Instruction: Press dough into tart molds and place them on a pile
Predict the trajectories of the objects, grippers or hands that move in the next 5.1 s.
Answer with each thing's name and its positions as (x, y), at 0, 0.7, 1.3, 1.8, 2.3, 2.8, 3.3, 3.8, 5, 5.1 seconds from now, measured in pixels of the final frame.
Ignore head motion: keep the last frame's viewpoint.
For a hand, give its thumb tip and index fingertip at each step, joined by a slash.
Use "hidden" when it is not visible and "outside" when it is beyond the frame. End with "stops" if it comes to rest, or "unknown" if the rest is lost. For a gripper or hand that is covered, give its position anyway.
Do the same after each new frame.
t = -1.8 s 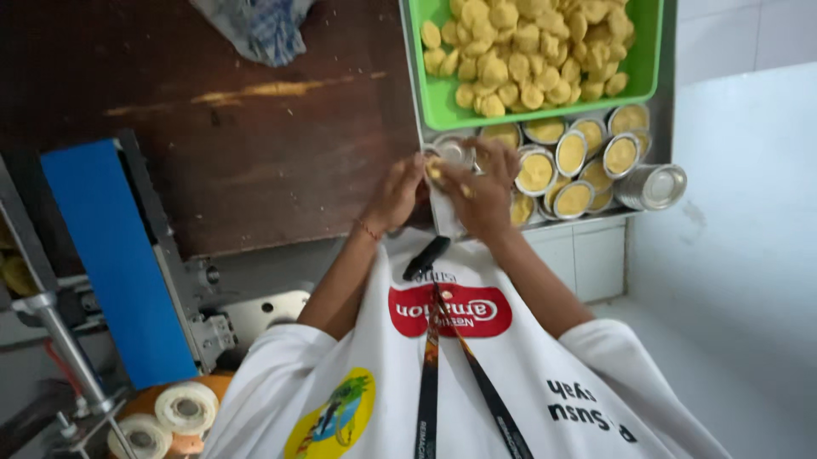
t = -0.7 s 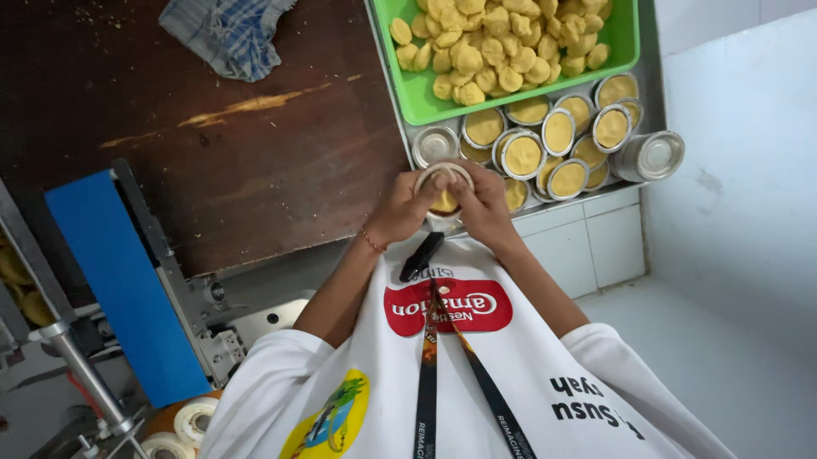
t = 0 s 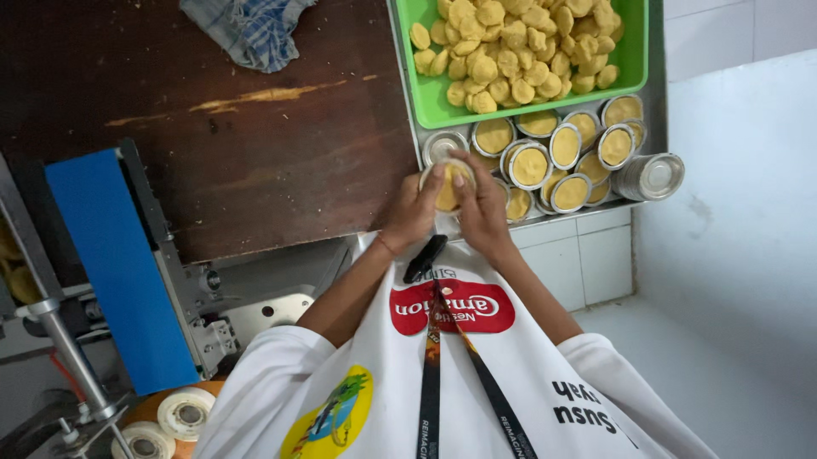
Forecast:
round metal tart mold: (448, 186) (456, 192) (457, 193) (459, 182) (471, 199) (472, 199) (515, 172) hidden (532, 166) (532, 166)
round metal tart mold: hidden hidden hidden hidden hidden hidden (423, 158) (413, 156) (450, 167) (451, 174)
yellow dough piece: (448, 189) (455, 198) (456, 199) (460, 184) (479, 180) (498, 176) (515, 172) hidden (532, 166) (532, 166)
left hand: (440, 166)/(454, 195) (449, 168)/(461, 198) (462, 169)/(466, 192) (448, 162)/(457, 191) (486, 212)/(478, 191) (479, 209)/(468, 198) (413, 146)/(428, 153) (394, 144)/(418, 156) (434, 157)/(447, 182) (421, 156)/(447, 185)
right hand: (455, 178)/(448, 151) (467, 173)/(450, 162) (470, 169)/(453, 172) (468, 174)/(464, 155) (494, 197)/(504, 189) (486, 197)/(498, 194) (539, 192)/(527, 200) (488, 80)/(488, 41) (448, 172)/(467, 141) (458, 168)/(464, 143)

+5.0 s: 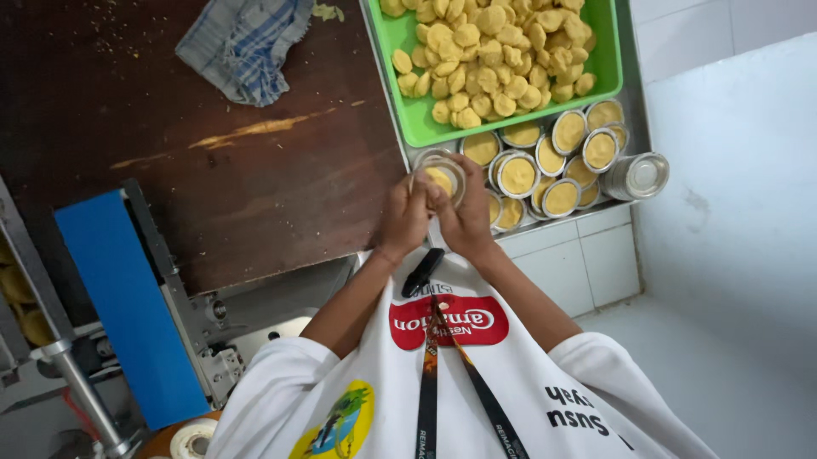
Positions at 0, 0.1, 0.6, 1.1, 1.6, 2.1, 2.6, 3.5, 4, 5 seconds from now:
round metal tart mold: (438, 181) (439, 188) (433, 200) (435, 191) (433, 198) (433, 207) (442, 208) (453, 201) (489, 206) (522, 176)
yellow dough piece: (439, 181) (436, 188) (433, 203) (435, 192) (433, 200) (433, 209) (441, 212) (454, 201) (489, 206) (522, 176)
left hand: (422, 173)/(436, 196) (408, 173)/(436, 199) (429, 180)/(438, 207) (422, 175)/(434, 198) (428, 176)/(442, 202) (428, 182)/(439, 203) (439, 178)/(450, 206) (446, 178)/(455, 204) (483, 211)/(480, 190) (406, 174)/(402, 179)
right hand: (436, 187)/(452, 156) (445, 182)/(449, 158) (442, 183)/(430, 166) (449, 176)/(437, 152) (445, 181)/(431, 158) (440, 191)/(428, 163) (443, 184)/(428, 175) (457, 202)/(462, 170) (516, 203)/(511, 214) (430, 96)/(437, 88)

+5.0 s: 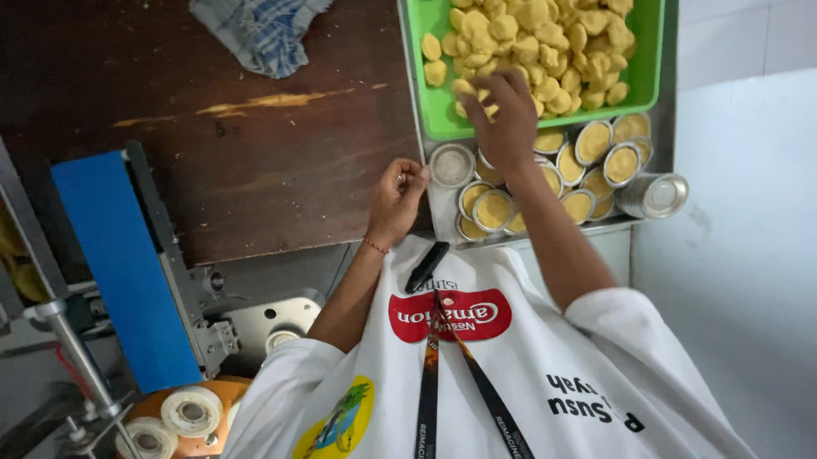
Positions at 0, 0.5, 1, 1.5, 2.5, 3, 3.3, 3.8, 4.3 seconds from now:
round metal tart mold: (452, 164) (443, 168) (452, 198) (458, 187) (444, 201) (453, 194) (461, 197) (469, 208) (564, 187)
yellow dough piece: (463, 91) (437, 172) (445, 191) (457, 178) (445, 201) (454, 194) (460, 197) (467, 207) (564, 186)
left hand: (426, 171)/(421, 175) (413, 158)/(416, 174) (458, 193)/(459, 203) (449, 173)/(461, 195) (440, 183)/(452, 208) (444, 177)/(450, 202) (457, 180)/(459, 213) (487, 202)/(480, 216) (489, 195)/(485, 192)
right hand: (463, 93)/(471, 86) (441, 179)/(444, 170) (466, 188)/(460, 171) (470, 185)/(471, 160) (447, 195)/(445, 168) (476, 183)/(456, 173) (479, 181)/(460, 182) (492, 192)/(473, 202) (545, 231)/(520, 249)

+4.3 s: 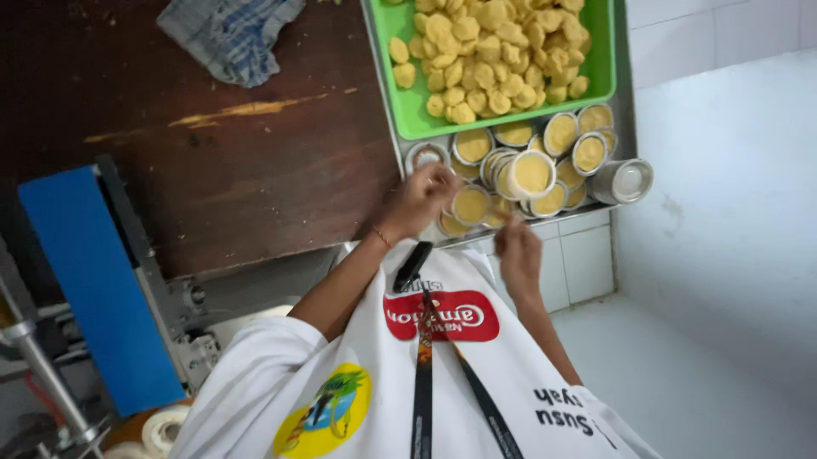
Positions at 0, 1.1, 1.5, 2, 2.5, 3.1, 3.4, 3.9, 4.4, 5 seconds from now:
round metal tart mold: (532, 173) (510, 169) stops
round metal tart mold: (426, 159) (426, 159) (416, 170) (437, 192) (431, 201) (392, 199) (386, 207) (443, 217) (516, 213) (530, 207)
yellow dough piece: (532, 173) (510, 169) stops
yellow dough piece: (405, 75) (416, 116) (411, 171) (433, 193) (426, 205) (395, 201) (388, 207) (441, 218) (514, 215) (530, 208)
left hand: (459, 184)/(456, 182) (384, 163)/(383, 174) (394, 159)/(400, 179) (433, 178)/(436, 203) (428, 175)/(431, 205) (386, 182)/(406, 203) (371, 192)/(395, 210) (446, 193)/(449, 220) (531, 191)/(526, 222) (559, 194)/(552, 203)
right hand: (516, 216)/(495, 236) (420, 126)/(421, 106) (411, 184)/(412, 170) (450, 175)/(440, 161) (438, 185)/(432, 167) (398, 178)/(391, 167) (391, 192)/(374, 177) (456, 196)/(442, 189) (543, 198)/(524, 191) (553, 196)/(549, 208)

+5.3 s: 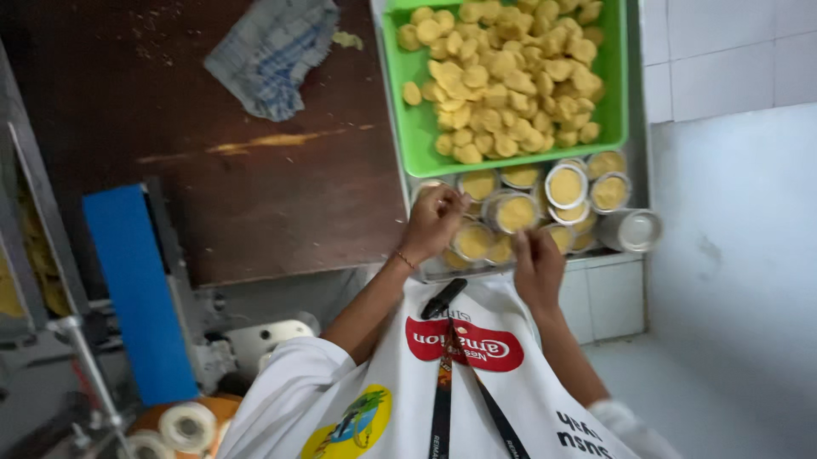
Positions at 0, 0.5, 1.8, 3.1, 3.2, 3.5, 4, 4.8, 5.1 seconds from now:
round metal tart mold: (429, 194) (429, 194) (435, 203) (455, 227) (458, 235) (469, 233) (496, 249) (517, 260) (530, 258)
yellow dough piece: (411, 93) hidden (432, 206) (453, 228) (454, 240) (468, 235) (496, 252) (516, 263) (529, 262)
left hand: (469, 197)/(463, 208) (372, 162)/(370, 174) (417, 189)/(416, 201) (454, 217)/(455, 233) (460, 228)/(453, 247) (472, 225)/(475, 246) (514, 240)/(516, 261) (540, 250)/(531, 267) (559, 248)/(547, 272)
right hand: (521, 232)/(520, 238) (412, 93)/(404, 70) (438, 206)/(435, 193) (474, 220)/(464, 202) (467, 224)/(463, 209) (485, 239)/(490, 221) (525, 262)/(529, 239) (579, 273)/(575, 248) (588, 265)/(572, 243)

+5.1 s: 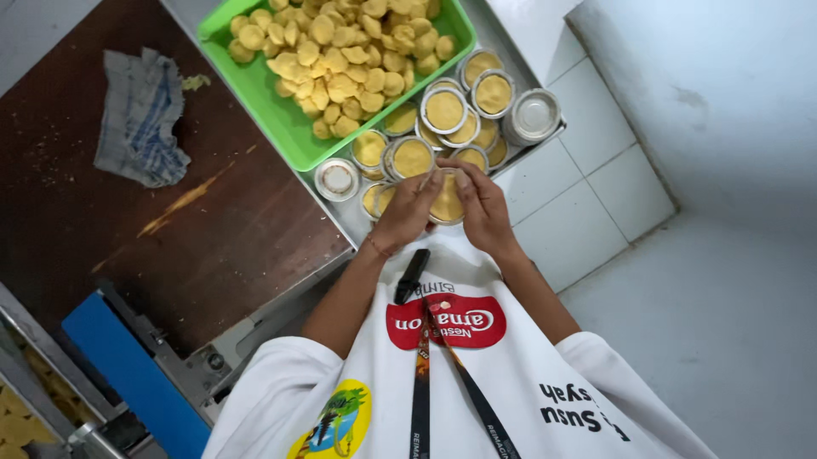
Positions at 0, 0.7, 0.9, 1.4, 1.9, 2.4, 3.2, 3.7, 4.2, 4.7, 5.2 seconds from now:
round metal tart mold: (446, 195) (395, 212) (381, 214) (484, 154) stops
round metal tart mold: hidden hidden hidden (287, 205) (256, 200) (295, 194) (374, 206) (386, 206) (387, 216) (380, 217) (348, 215)
yellow dough piece: (446, 199) (464, 178) (470, 171) (484, 154) stops
yellow dough piece: hidden hidden hidden hidden hidden (284, 201) (372, 209) (387, 207) (386, 219) (380, 223) (347, 217)
left hand: (437, 172)/(445, 200) (399, 213)/(384, 203) (376, 216)/(363, 206) (267, 201)/(293, 207) (233, 197)/(268, 204) (267, 180)/(302, 196) (363, 185)/(386, 209) (376, 186)/(398, 203) (384, 185)/(404, 192) (382, 188)/(394, 204) (357, 215)/(351, 219)
right hand: (457, 174)/(438, 161) (400, 202)/(409, 198) (369, 208)/(377, 204) (354, 203)/(360, 198) (313, 67)/(279, 49) (284, 207)/(275, 187) (378, 196)/(377, 173) (389, 204)/(391, 172) (390, 202)/(381, 184) (388, 196)/(375, 187) (371, 203)/(376, 197)

